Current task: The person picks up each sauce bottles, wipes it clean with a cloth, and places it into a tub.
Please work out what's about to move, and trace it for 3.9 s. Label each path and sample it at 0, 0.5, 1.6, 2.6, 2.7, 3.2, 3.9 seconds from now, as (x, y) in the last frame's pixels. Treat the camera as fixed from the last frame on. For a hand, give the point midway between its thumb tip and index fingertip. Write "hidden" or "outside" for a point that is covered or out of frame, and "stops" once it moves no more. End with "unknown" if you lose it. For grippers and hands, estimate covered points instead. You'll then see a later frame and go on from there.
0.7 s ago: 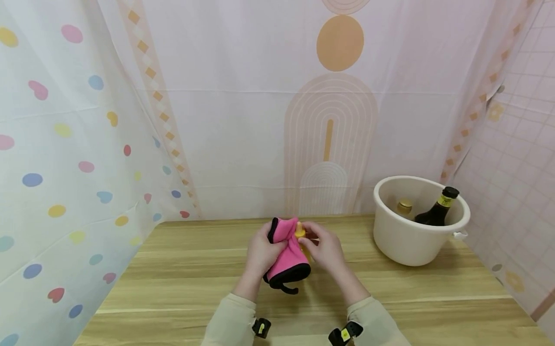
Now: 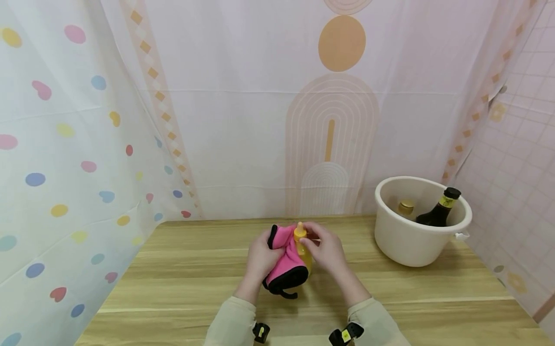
pink cloth with black trim: (286, 261) (284, 265) (283, 277) (274, 261) (274, 259) (277, 255) (288, 255)
left hand: (271, 241) (270, 245) (271, 259) (258, 242) (257, 240) (258, 235) (271, 234)

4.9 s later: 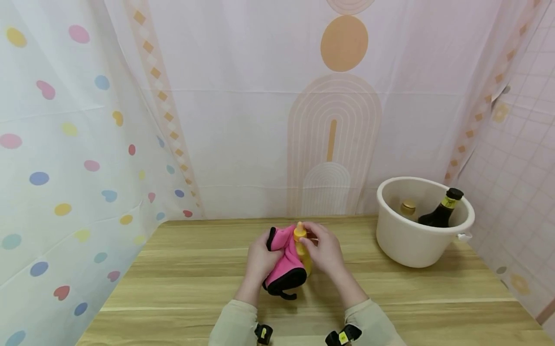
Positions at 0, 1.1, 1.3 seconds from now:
pink cloth with black trim: (285, 262) (282, 278) (280, 278)
left hand: (270, 244) (269, 260) (269, 261)

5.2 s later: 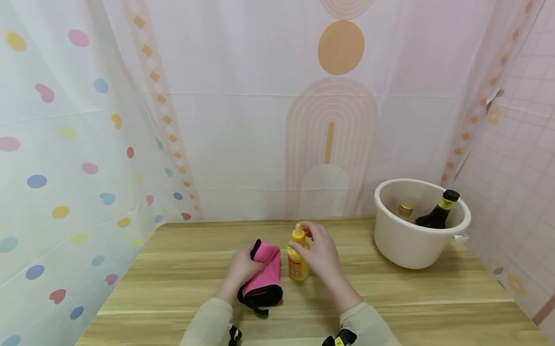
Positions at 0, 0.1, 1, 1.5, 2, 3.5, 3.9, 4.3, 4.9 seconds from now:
pink cloth with black trim: (264, 276) (262, 275) (263, 274) (275, 259) (290, 255) (283, 268) (282, 272) (281, 279) (271, 264)
left hand: (252, 257) (249, 255) (250, 254) (260, 239) (273, 234) (270, 250) (270, 255) (271, 262) (256, 245)

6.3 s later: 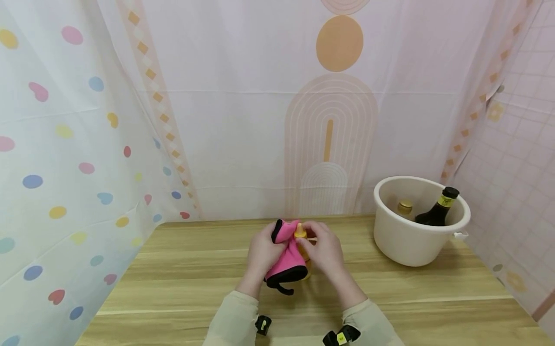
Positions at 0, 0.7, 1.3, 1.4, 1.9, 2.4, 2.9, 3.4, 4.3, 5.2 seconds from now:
pink cloth with black trim: (288, 257) (284, 264) (282, 277) (281, 277) (273, 264) (282, 253) (289, 255) (286, 259) (281, 274) (273, 282)
left hand: (275, 235) (270, 245) (271, 258) (271, 260) (262, 242) (268, 231) (274, 233) (273, 238) (271, 254) (267, 264)

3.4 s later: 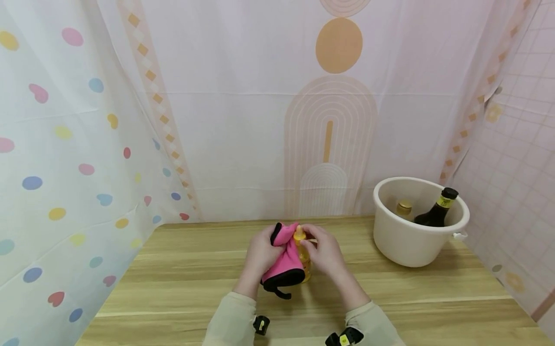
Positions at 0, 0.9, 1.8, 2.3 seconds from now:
pink cloth with black trim: (285, 259) (281, 275) (273, 283) (254, 283)
left hand: (272, 238) (271, 255) (267, 265) (246, 259)

